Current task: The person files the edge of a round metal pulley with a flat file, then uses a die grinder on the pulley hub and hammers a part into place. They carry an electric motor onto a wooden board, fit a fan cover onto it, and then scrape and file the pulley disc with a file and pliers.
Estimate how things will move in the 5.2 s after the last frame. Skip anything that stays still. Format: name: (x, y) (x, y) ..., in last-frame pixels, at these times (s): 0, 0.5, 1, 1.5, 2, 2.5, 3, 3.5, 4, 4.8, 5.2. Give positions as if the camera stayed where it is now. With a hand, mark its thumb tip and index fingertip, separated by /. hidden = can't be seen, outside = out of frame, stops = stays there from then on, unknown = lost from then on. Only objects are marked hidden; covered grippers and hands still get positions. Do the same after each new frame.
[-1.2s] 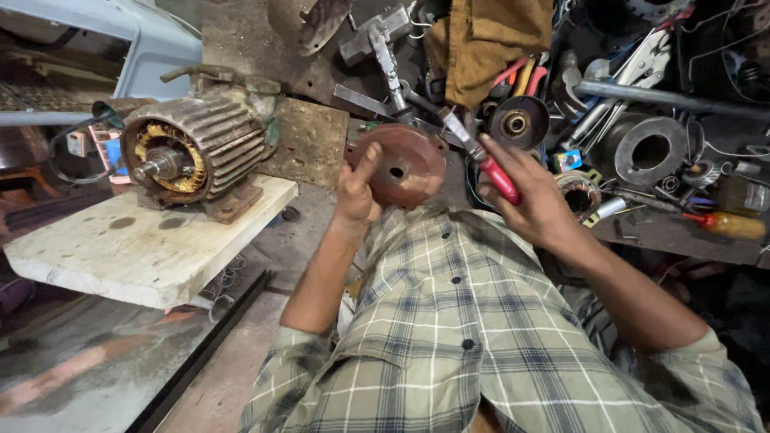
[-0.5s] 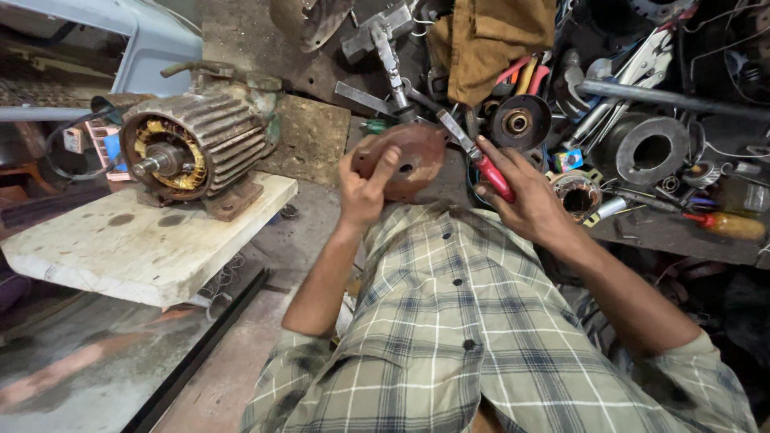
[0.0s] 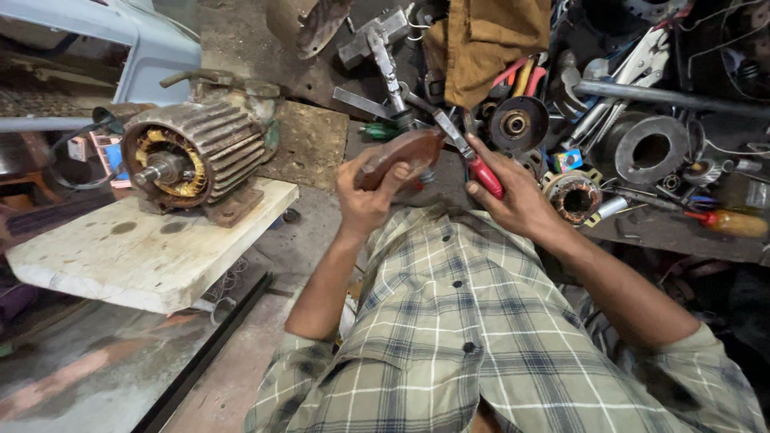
rusty round metal disc: (401, 160) (403, 164) (404, 167) (407, 173) (405, 166) (413, 183) (389, 170) (393, 164) (393, 162) (390, 172) (389, 171)
red-handled pliers: (472, 158) (476, 160) (476, 164) (476, 165) (476, 163) (468, 176) (485, 145) (469, 158) (468, 157) (460, 158) (459, 157)
left hand: (404, 167)/(400, 149) (412, 169)/(405, 144) (390, 167)/(398, 163) (411, 171)/(407, 155) (415, 177)/(408, 164) (369, 159)/(405, 153) (346, 145)/(380, 136) (365, 151)/(376, 141) (373, 152)/(383, 144) (405, 180)/(387, 160) (407, 180)/(392, 159)
right hand: (467, 188)/(471, 134) (472, 189)/(482, 177) (474, 187)/(485, 175) (475, 187)/(483, 175) (475, 186)/(483, 176) (476, 195)/(481, 181) (481, 182)/(488, 135) (468, 195)/(469, 140) (469, 191)/(470, 137) (462, 190)/(459, 135) (464, 191)/(460, 132)

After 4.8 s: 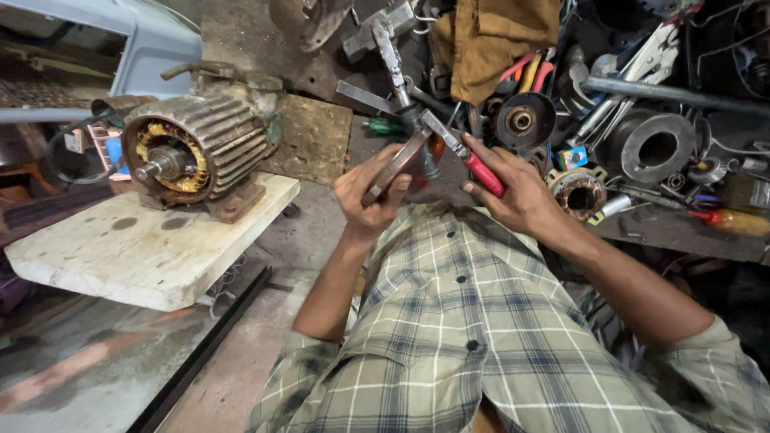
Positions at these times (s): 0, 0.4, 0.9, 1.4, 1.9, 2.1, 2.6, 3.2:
rusty round metal disc: (396, 168) (394, 168) (404, 169) (408, 168) (399, 162) (403, 166) (404, 167) (412, 167)
left hand: (411, 177)/(393, 156) (412, 177)/(397, 156) (422, 181)/(401, 157) (428, 188)/(410, 160) (383, 172)/(387, 165) (377, 165)/(376, 166) (405, 167)/(397, 148) (425, 174)/(413, 158)
right hand: (467, 187)/(465, 131) (469, 188)/(466, 128) (459, 189)/(462, 135) (475, 193)/(479, 176) (467, 187)/(478, 173) (469, 187)/(478, 170) (472, 187)/(481, 174) (478, 188)/(487, 178)

